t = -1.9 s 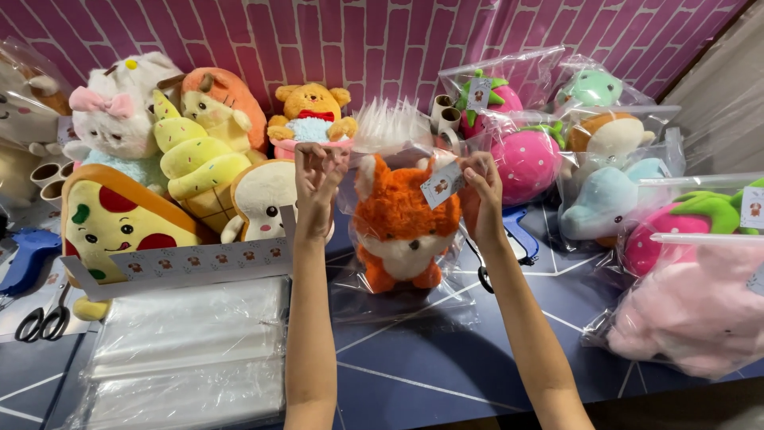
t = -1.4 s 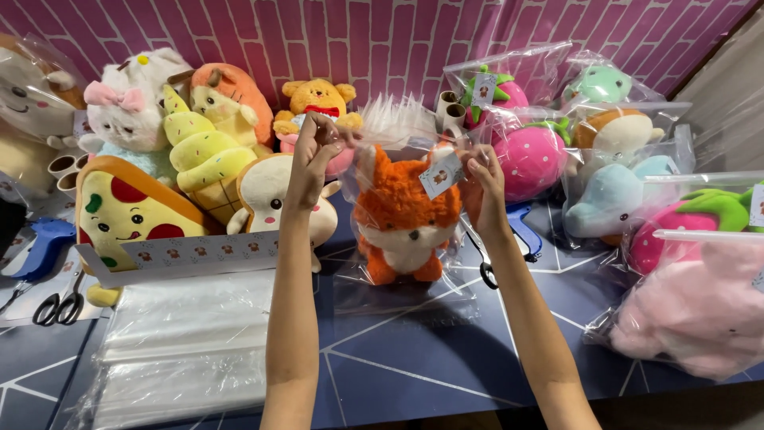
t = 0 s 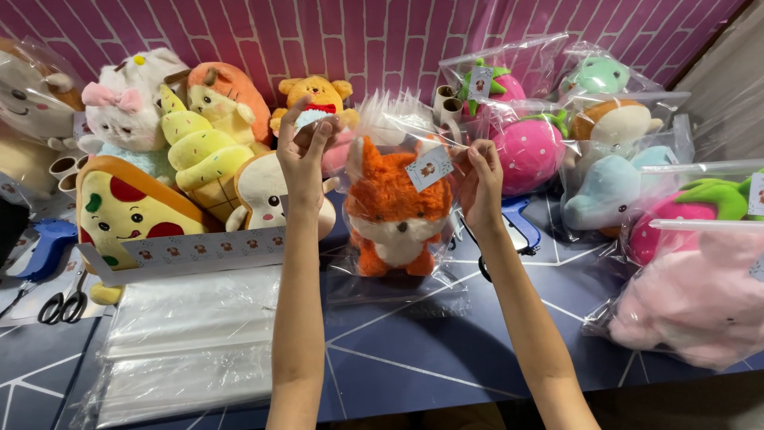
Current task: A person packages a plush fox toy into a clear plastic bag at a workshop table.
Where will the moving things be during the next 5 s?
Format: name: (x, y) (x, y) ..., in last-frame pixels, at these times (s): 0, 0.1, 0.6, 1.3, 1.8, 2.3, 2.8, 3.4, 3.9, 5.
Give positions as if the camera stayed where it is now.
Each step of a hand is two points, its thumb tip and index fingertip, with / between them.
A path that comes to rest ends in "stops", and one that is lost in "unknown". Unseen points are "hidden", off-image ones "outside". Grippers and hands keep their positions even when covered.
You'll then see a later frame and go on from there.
orange plush fox: (398, 209) (400, 212) (400, 212) (397, 192) (393, 198) (397, 203) (394, 200) (402, 207) (400, 206) (386, 217)
clear plastic bag: (398, 220) (400, 221) (400, 221) (392, 155) (395, 162) (394, 162) (394, 154) (399, 160) (396, 154) (389, 173)
left hand: (328, 121)/(309, 98) (324, 127)/(300, 95) (377, 239)/(357, 180) (371, 172)/(361, 160) (366, 159)/(351, 144) (325, 133)/(334, 116) (323, 65)/(311, 47) (322, 94)/(333, 64) (325, 93)/(288, 43) (333, 144)/(340, 178)
right hand: (471, 148)/(471, 152) (470, 149)/(471, 151) (454, 223)/(439, 185) (438, 156)/(441, 155) (433, 145)/(435, 145) (456, 144)/(447, 141) (450, 147)/(444, 157) (454, 155)/(451, 160) (456, 155)/(453, 159) (488, 154)/(453, 142)

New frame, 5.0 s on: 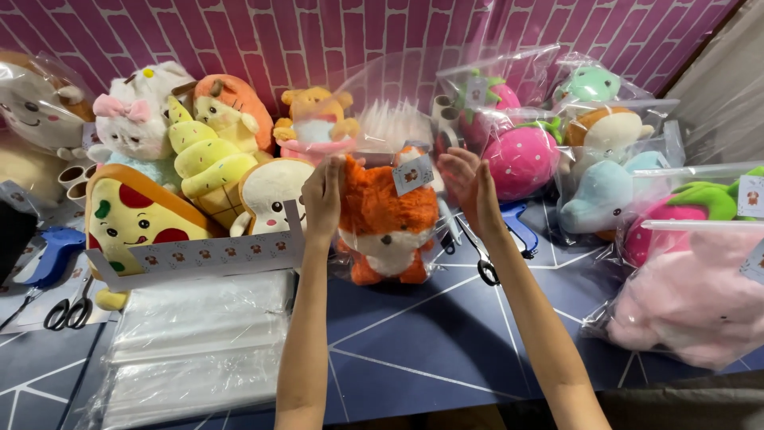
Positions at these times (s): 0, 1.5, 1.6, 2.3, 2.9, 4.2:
clear plastic bag: (389, 177) (397, 187) (397, 188) (395, 188) (402, 192) (403, 203)
left hand: (335, 150)/(342, 182) (366, 216)/(354, 191) (366, 216)/(353, 193) (366, 211)/(346, 190) (381, 220)/(348, 189) (325, 146)/(337, 153)
right hand: (484, 159)/(451, 148) (420, 285)/(413, 236) (419, 283)/(418, 234) (415, 272)/(418, 229) (432, 235)/(429, 220) (480, 162)/(463, 166)

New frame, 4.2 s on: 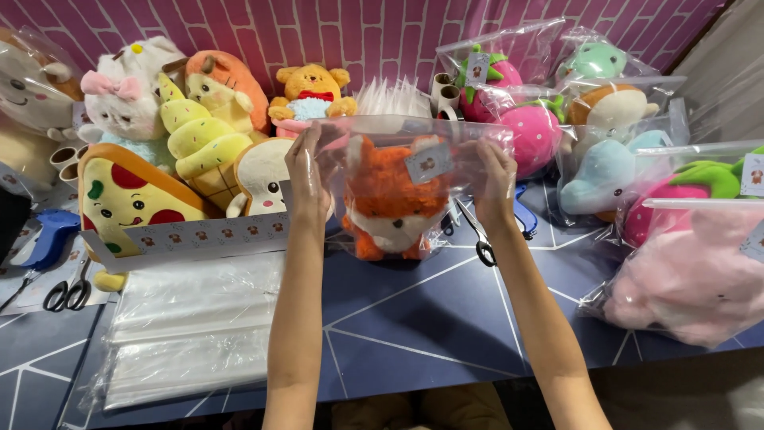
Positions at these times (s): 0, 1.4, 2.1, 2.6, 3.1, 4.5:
orange plush fox: (395, 199) (378, 199) (389, 195) (374, 197) (380, 199) (381, 193)
clear plastic bag: (400, 183) (387, 184) (396, 177) (386, 176) (382, 184) (383, 172)
left hand: (319, 124)/(332, 131) (472, 189)/(443, 167) (374, 176)/(376, 183) (330, 171)/(332, 146) (292, 143)/(310, 134) (337, 144)/(292, 93)
right hand: (479, 140)/(461, 144) (467, 135)/(455, 141) (452, 156)/(437, 143) (423, 133)/(424, 120) (471, 121)/(470, 117) (504, 110)/(485, 72)

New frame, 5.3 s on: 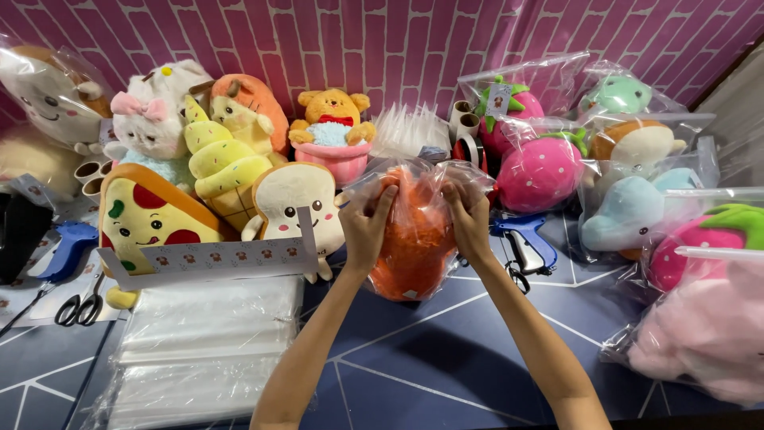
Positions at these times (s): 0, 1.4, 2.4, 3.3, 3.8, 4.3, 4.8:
clear plastic bag: (413, 225) (410, 213) (412, 211) stops
left hand: (400, 184)/(393, 185) (342, 168)/(342, 157) (335, 156)/(330, 149) (336, 149)/(328, 148) (334, 150)/(330, 138) (337, 160)/(333, 145) (340, 146)/(331, 142)
right hand: (441, 184)/(438, 173) (486, 181)/(481, 166) (514, 190)/(492, 142) (490, 167)/(490, 172) (489, 151)/(492, 146) (490, 149)/(492, 148) (499, 154)/(500, 142)

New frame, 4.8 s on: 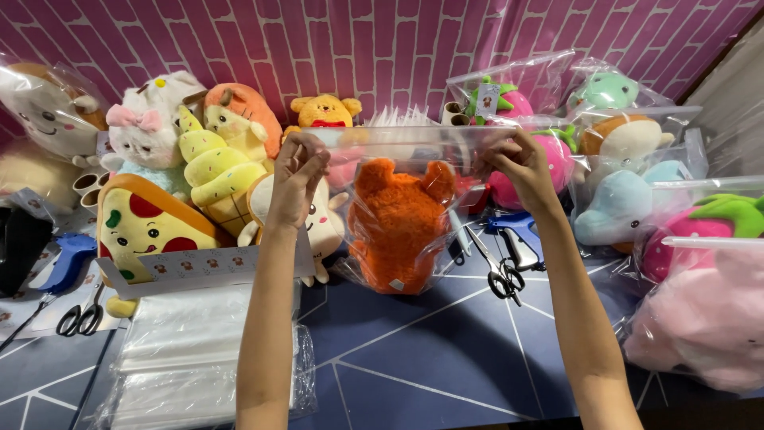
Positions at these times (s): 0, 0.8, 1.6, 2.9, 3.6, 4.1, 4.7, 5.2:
left hand: (328, 150)/(319, 146) (310, 158)/(325, 159) (332, 158)/(317, 129) (317, 156)/(327, 150) (317, 151)/(326, 150) (310, 156)/(324, 160) (330, 149)/(309, 146) (324, 148)/(317, 143)
right hand: (485, 152)/(485, 141) (495, 150)/(486, 149) (476, 164)/(484, 143) (478, 154)/(477, 151) (481, 146)/(481, 146) (487, 150)/(471, 156) (482, 154)/(469, 154) (472, 158)/(469, 145)

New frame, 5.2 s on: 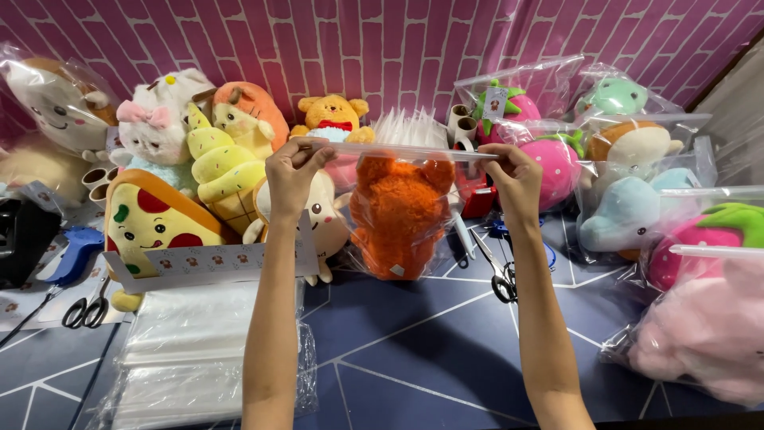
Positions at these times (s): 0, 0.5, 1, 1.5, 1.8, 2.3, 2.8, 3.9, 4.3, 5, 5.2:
left hand: (334, 147)/(328, 142) (334, 148)/(327, 146) (331, 144)/(324, 142) (331, 151)/(324, 147) (322, 152)/(317, 143) (363, 140)/(356, 128) (442, 167)/(439, 151) (443, 157)/(435, 153) stops
right hand: (482, 160)/(479, 147) (488, 158)/(484, 154) (482, 151)/(475, 149) (478, 151)/(478, 147) (478, 151)/(473, 150) (479, 153)/(473, 153) (477, 152)/(475, 150) (479, 153)/(479, 140) (517, 152)/(529, 121) (474, 180)/(481, 186) (479, 179)/(482, 182)

